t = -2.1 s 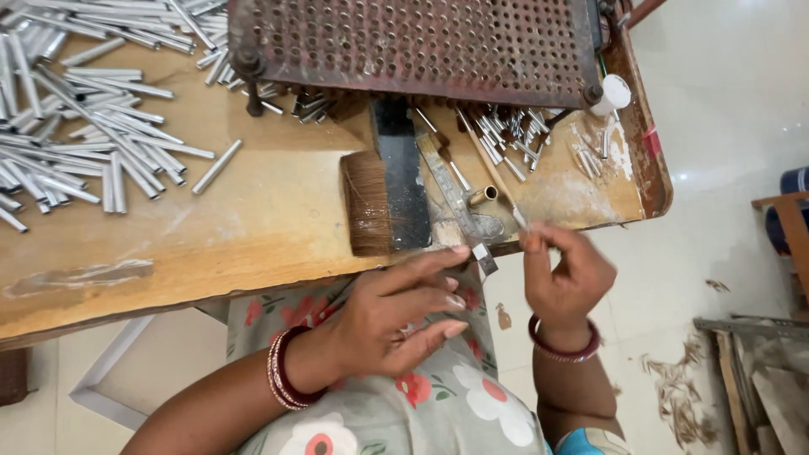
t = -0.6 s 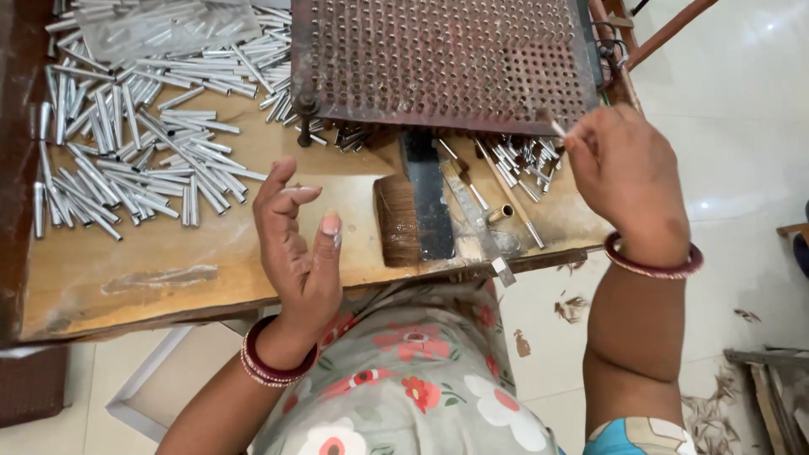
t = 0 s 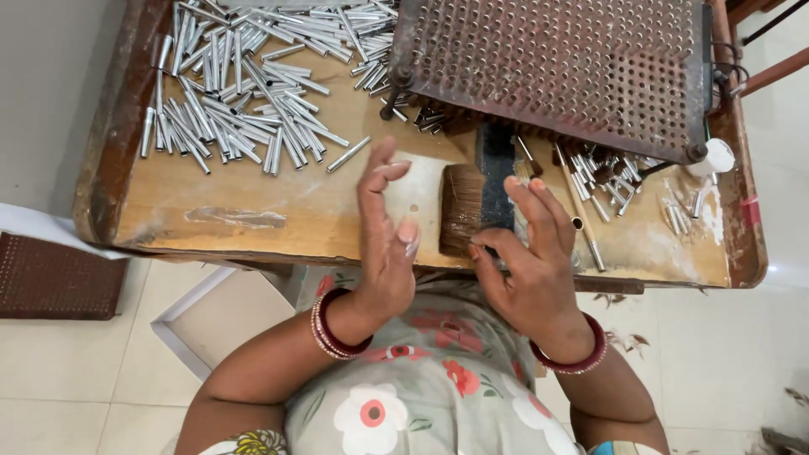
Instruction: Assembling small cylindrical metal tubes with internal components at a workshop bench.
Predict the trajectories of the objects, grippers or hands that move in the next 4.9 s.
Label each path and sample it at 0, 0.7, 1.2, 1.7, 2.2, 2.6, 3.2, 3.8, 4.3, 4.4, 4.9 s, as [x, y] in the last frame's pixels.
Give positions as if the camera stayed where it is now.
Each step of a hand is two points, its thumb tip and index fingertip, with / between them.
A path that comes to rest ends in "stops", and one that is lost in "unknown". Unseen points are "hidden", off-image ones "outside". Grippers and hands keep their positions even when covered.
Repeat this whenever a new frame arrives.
small brass cylinder cup: [575, 224] [575, 224] [575, 224] [575, 224] [580, 227] [583, 230] [588, 234] [588, 225] [578, 224] stops
small tuft of brown bristles: hidden [466, 229] [512, 272] [599, 244] [588, 229] hidden hidden hidden [595, 223] [594, 249] [558, 265]
left hand: [411, 224]/[403, 166] [457, 238]/[452, 223] [515, 260]/[499, 261] [536, 236]/[530, 222] [555, 243]/[602, 184] [566, 235]/[592, 172] [451, 182]/[434, 175] [445, 190]/[437, 182] [490, 215]/[482, 197] [533, 245]/[527, 211] [558, 273]/[545, 287]
right hand: [479, 248]/[480, 238] [472, 230]/[480, 221] [524, 264]/[534, 268] [615, 251]/[611, 244] [587, 231]/[587, 234] [549, 273]/[592, 213] [557, 231]/[580, 225] [554, 231]/[580, 227] [621, 220]/[615, 223] [628, 255]/[618, 248] [575, 307]/[579, 270]

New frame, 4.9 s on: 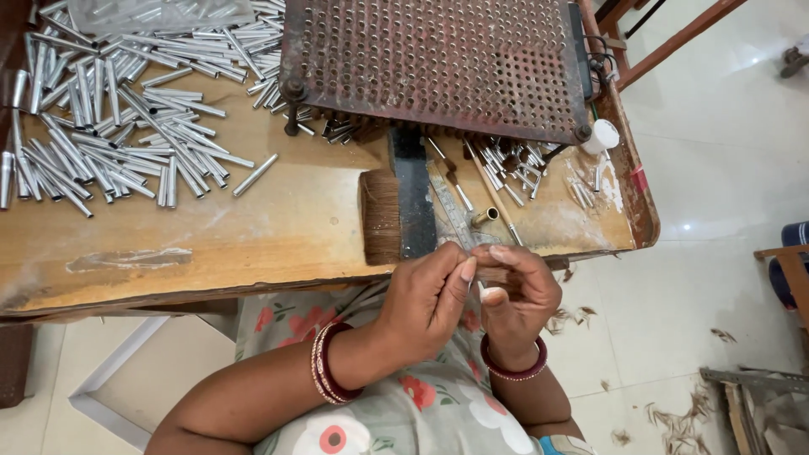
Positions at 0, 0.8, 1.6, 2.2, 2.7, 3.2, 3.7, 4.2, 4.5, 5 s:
silver metal tube: [255, 174] [249, 171] [438, 293] [449, 281] [440, 288] [431, 282] [450, 293] [444, 273] [405, 229] [356, 196]
thin wooden rod tool: [494, 196] [494, 196] [494, 196] [494, 196] [494, 196] [494, 196] [494, 196] [494, 196] [494, 184] [502, 231]
small tuft of brown bristles: [474, 257] [508, 256] [470, 291] [469, 283] hidden hidden hidden hidden hidden hidden
left hand: [472, 264]/[466, 280] [244, 158]/[237, 153] [458, 305]/[462, 301] [425, 280]/[439, 267] [427, 288]/[431, 274] [429, 286]/[428, 271] [440, 299]/[441, 283] [436, 279]/[443, 270] [408, 242]/[405, 232] [362, 207]/[357, 195]
right hand: [495, 293]/[497, 257] [522, 253]/[523, 246] [486, 277]/[483, 267] [483, 282]/[475, 271] [448, 300]/[460, 281] [453, 344]/[462, 256] [457, 293]/[461, 272] [445, 283]/[460, 275] [510, 204]/[516, 194] [509, 236]/[519, 233]

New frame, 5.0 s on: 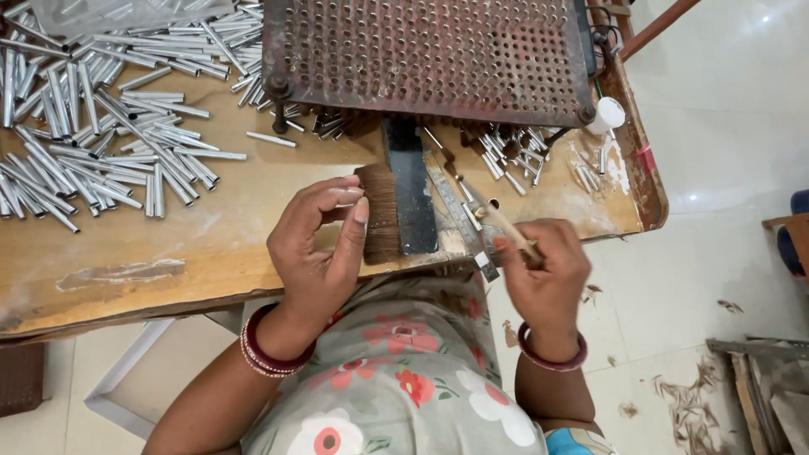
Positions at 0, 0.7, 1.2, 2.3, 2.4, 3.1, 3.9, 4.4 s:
silver metal tube: [353, 192] [454, 262] [366, 212] [447, 291] [448, 292] [446, 301] [507, 283] [500, 289]
thin wooden rod tool: [503, 224] [487, 295] [440, 263] [483, 189] stops
left hand: [360, 203]/[355, 191] [452, 280]/[453, 265] [362, 217]/[368, 211] [437, 294]/[439, 271] [426, 287]/[435, 270] [422, 277]/[426, 280] [468, 328]/[464, 293] [459, 326]/[443, 307]
right hand: [512, 228]/[522, 225] [465, 281]/[471, 270] [476, 275]/[478, 258] [451, 300]/[462, 281] [450, 299]/[460, 284] [445, 311]/[456, 300] [504, 295]/[517, 289] [510, 298]/[508, 288]

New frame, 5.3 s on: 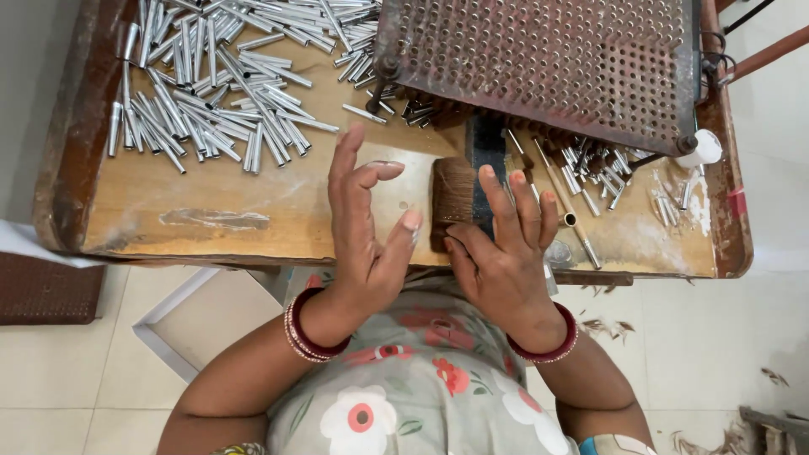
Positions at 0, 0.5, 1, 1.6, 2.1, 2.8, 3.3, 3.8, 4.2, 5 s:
small brass cylinder cup: [565, 220] [565, 220] [565, 220] [565, 220] [572, 223] [581, 226] [585, 220] [576, 212] [585, 225] [573, 221]
small tuft of brown bristles: hidden [459, 225] [505, 269] [579, 222] [575, 222] hidden hidden hidden hidden [582, 218]
left hand: [410, 211]/[395, 166] [452, 234]/[446, 222] [510, 258]/[494, 263] [536, 216]/[535, 174] [538, 238]/[589, 181] [458, 178]/[442, 191] [454, 167]/[441, 160] [443, 166]/[431, 168] [443, 192]/[433, 180] [465, 206]/[455, 191]
right hand: [451, 242]/[456, 231] [469, 223]/[476, 225] [516, 262]/[524, 266] [599, 217]/[596, 214] [571, 232]/[574, 225] [550, 225]/[570, 219] [550, 213]/[572, 208] [540, 211]/[564, 206] [544, 225]/[569, 224] [585, 218]/[589, 218]

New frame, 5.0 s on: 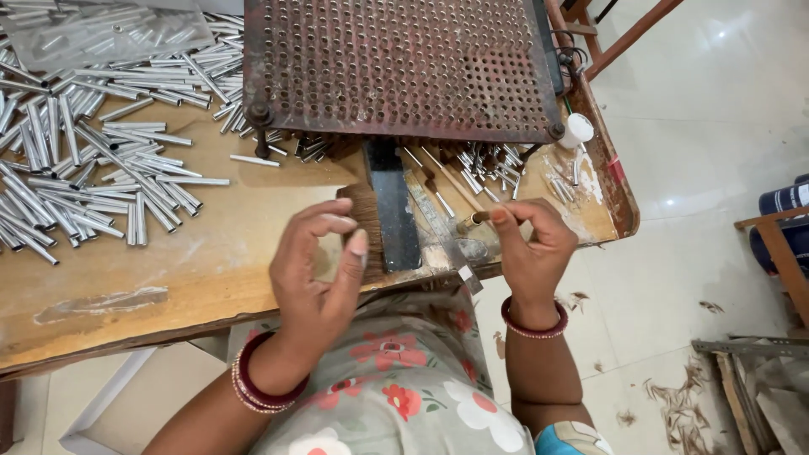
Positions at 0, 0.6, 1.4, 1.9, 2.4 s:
small tuft of brown bristles: [484, 216] [467, 275] [431, 276] [467, 265] [476, 256]
left hand: [362, 236]/[348, 224] [455, 275]/[453, 288] [427, 283]/[423, 291] [251, 169]/[261, 150] [231, 89]/[235, 90]
right hand: [486, 216]/[492, 215] [493, 287]/[485, 274] [439, 294]/[443, 269] [473, 266]/[480, 260] [483, 255]/[487, 249]

